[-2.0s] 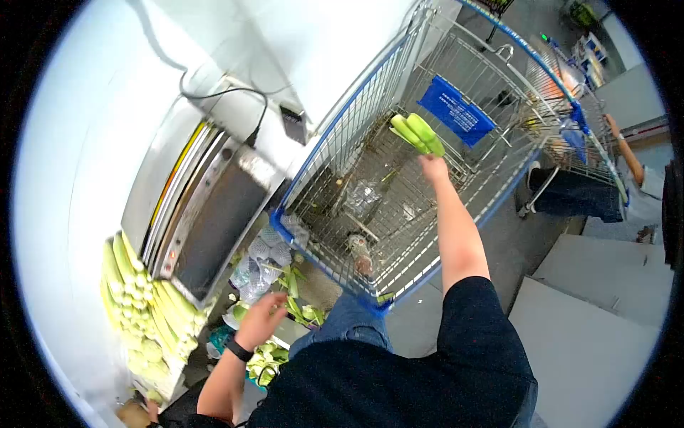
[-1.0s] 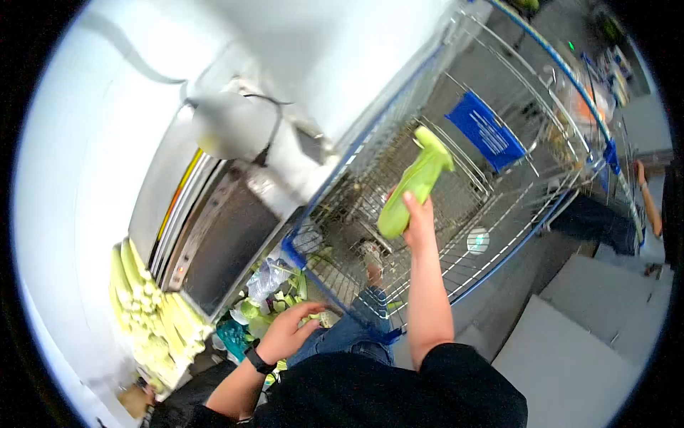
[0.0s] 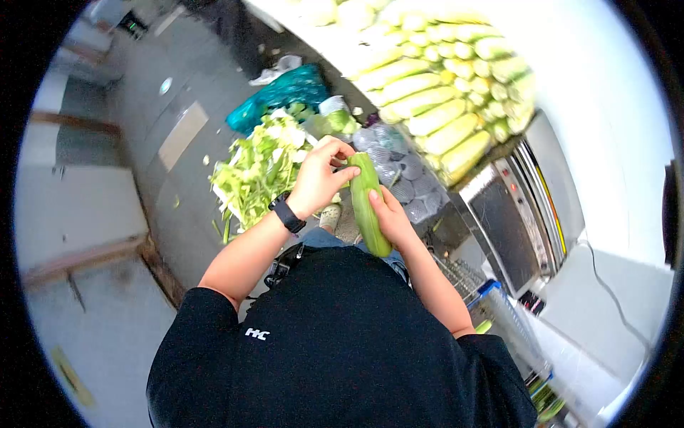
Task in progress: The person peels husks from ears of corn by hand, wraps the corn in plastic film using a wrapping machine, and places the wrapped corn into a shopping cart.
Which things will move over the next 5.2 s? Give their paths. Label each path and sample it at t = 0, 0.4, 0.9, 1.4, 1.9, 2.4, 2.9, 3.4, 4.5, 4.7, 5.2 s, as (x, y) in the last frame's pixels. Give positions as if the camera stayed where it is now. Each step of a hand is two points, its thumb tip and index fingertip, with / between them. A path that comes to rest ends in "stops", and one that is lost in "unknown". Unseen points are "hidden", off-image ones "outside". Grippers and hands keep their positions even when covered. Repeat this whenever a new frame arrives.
ear of corn: (370, 204) (341, 200) (295, 170) (286, 151) (284, 120) (226, 162) (249, 132) (232, 153) (222, 148) (235, 148) (233, 166)
green corn husk: hidden (323, 160) (290, 144) (263, 168) (208, 201) hidden hidden hidden hidden hidden hidden
left hand: (355, 168)/(351, 155) (320, 180)/(314, 179) (289, 160)/(279, 150) (257, 180)/(249, 174) (198, 211)/(191, 208) (223, 135)/(222, 140) (225, 211)/(223, 214) (226, 181)/(229, 185) (216, 178)/(217, 182) (202, 219)/(202, 213) (230, 147)/(247, 135)
right hand: (370, 188)/(364, 186) (340, 169)/(330, 179) (308, 145)/(295, 164) (297, 119)/(286, 129) (299, 89)/(283, 100) (233, 127)/(232, 143) (270, 93)/(254, 107) (248, 114)/(237, 128) (237, 114)/(231, 124) (247, 115)/(243, 126) (258, 146)/(256, 151)

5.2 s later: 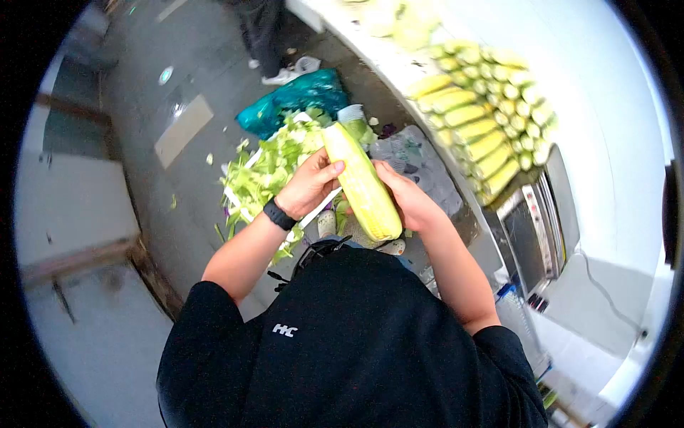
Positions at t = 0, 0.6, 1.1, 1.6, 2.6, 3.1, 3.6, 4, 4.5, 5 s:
ear of corn: (361, 183) (532, 242) (564, 237) (571, 227) (566, 228) stops
left hand: (343, 159)/(351, 146) (531, 234)/(542, 202) (562, 219)/(570, 212) (568, 214)/(573, 207) (568, 211)/(570, 208) (567, 210)/(568, 207) (568, 206)/(567, 205) (568, 205)/(567, 203) (560, 206)/(562, 206) (553, 213)/(554, 212)
right hand: (377, 163)/(358, 165) (537, 278)/(551, 258) (564, 265)/(577, 255) (575, 247)/(583, 238) (571, 248)/(577, 238) (570, 247)/(575, 238) (571, 246)/(575, 237) (571, 246)/(576, 237) (573, 259)/(579, 255) (564, 276)/(566, 273)

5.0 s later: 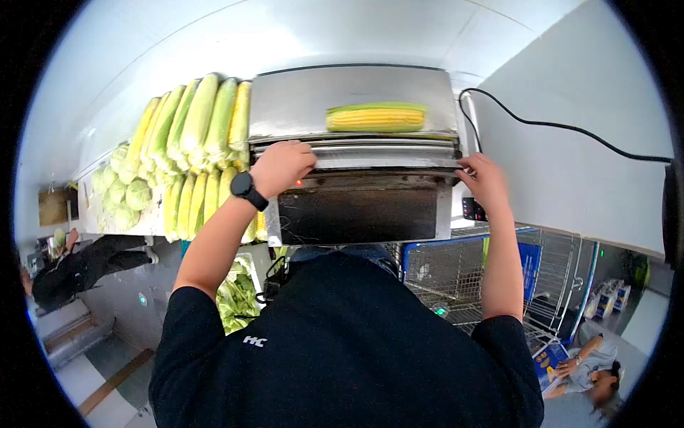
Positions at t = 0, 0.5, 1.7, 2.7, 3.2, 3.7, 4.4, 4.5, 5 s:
ear of corn: (375, 118) (375, 118) (375, 118) (375, 118) (375, 118) (375, 118) (382, 117) (381, 119) (380, 144)
clear plastic film: (383, 158) (379, 158) (375, 156) (376, 128) (372, 103) (371, 103) (382, 115) (380, 117) (380, 142)
left hand: (307, 167)/(308, 163) (307, 160)/(306, 155) (297, 147)/(296, 144) (279, 123)/(279, 122) (300, 71)/(299, 72) (301, 84)/(298, 83) (373, 123)/(368, 98) (376, 131)/(372, 99) (367, 161)/(357, 132)
right hand: (460, 171)/(461, 161) (453, 162)/(451, 154) (457, 152)/(457, 148) (490, 124)/(490, 125) (448, 72)/(450, 72) (439, 82)/(443, 72) (391, 121)/(391, 93) (387, 129)/(386, 96) (396, 159)/(395, 124)

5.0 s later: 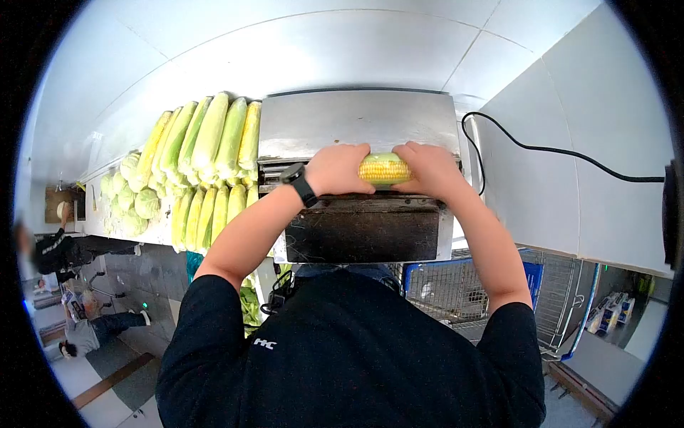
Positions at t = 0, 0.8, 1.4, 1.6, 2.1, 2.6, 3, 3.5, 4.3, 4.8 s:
ear of corn: (385, 169) (379, 225) (375, 234) (368, 254) (361, 293) (375, 333) (392, 403) (410, 406) (404, 409) (400, 413)
clear plastic film: (385, 166) (379, 205) (377, 221) (367, 252) (357, 295) (374, 348) (394, 419) (413, 422) (409, 426) outside
left hand: (372, 186)/(363, 157) (359, 237)/(360, 211) (358, 244)/(358, 221) (351, 268)/(350, 242) (338, 262)/(349, 255) (360, 357)/(378, 340) (403, 421)/(416, 421) outside/(437, 409) outside/(435, 410) outside/(433, 416)
right hand: (399, 184)/(399, 151) (398, 238)/(398, 208) (389, 245)/(392, 218) (379, 268)/(385, 246) (367, 322)/(365, 300) (359, 359)/(377, 337) (374, 419)/(396, 405) outside/(432, 421) (425, 427)/(439, 420) outside

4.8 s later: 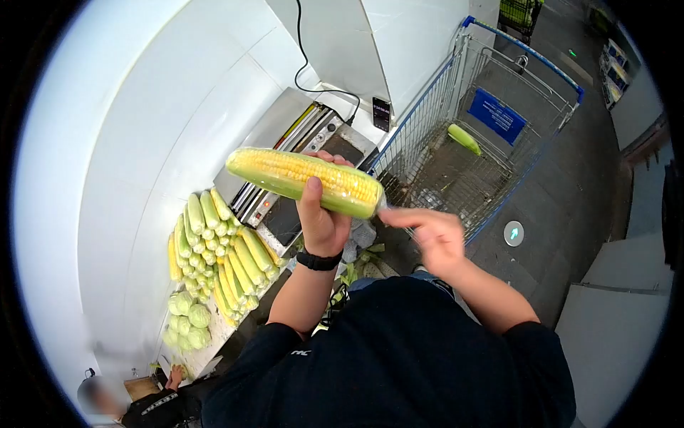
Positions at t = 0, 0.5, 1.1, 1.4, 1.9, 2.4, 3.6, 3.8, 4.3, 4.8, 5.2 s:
ear of corn: (306, 182) (296, 169) (305, 208) (287, 247) (231, 258) (210, 313) hidden hidden hidden hidden hidden
ear of corn: (464, 139) (464, 139) (464, 139) (464, 139) (464, 139) (464, 139) (464, 139) (464, 139) (464, 139) (451, 142) (439, 152)
clear plastic film: (310, 183) (296, 169) (305, 208) (287, 247) (231, 258) (210, 313) hidden hidden hidden hidden hidden
left hand: (319, 179)/(317, 152) (327, 160)/(308, 139) (339, 209)/(320, 173) (239, 255)/(243, 199) (230, 272)/(225, 250) (213, 314)/(208, 314) (206, 288)/(205, 287) (230, 257)/(233, 257) (355, 194)/(357, 194) (370, 193)/(371, 194) (360, 214)/(361, 211)
right hand: (421, 222)/(395, 206) (419, 233)/(384, 200) (381, 256)/(392, 175) (333, 274)/(332, 224) (260, 297)/(253, 255) (262, 297)/(247, 264) (298, 238)/(302, 229) (388, 179)/(395, 176) (460, 147)/(464, 147) (448, 149)/(458, 145) (438, 147)/(434, 153)

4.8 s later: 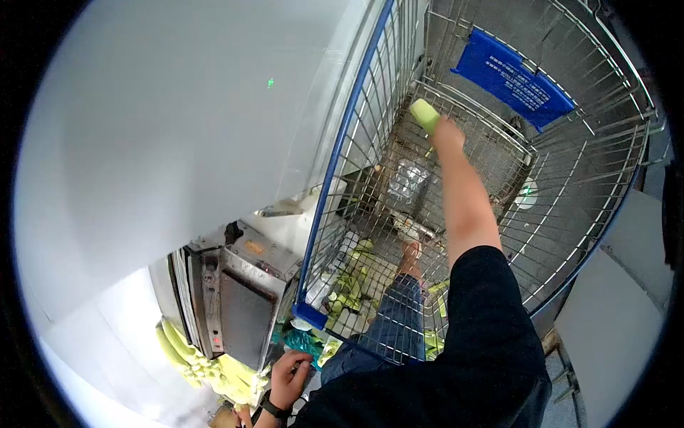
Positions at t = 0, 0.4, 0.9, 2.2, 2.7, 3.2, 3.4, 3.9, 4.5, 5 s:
ear of corn: (430, 119) (409, 229) outside outside outside outside outside outside outside outside
left hand: (307, 360)/(309, 357) (304, 394)/(304, 387) outside outside outside outside outside outside outside outside
right hand: (426, 134)/(443, 120) (406, 229)/(401, 218) outside/(283, 424) outside outside outside outside/(296, 426) outside outside outside

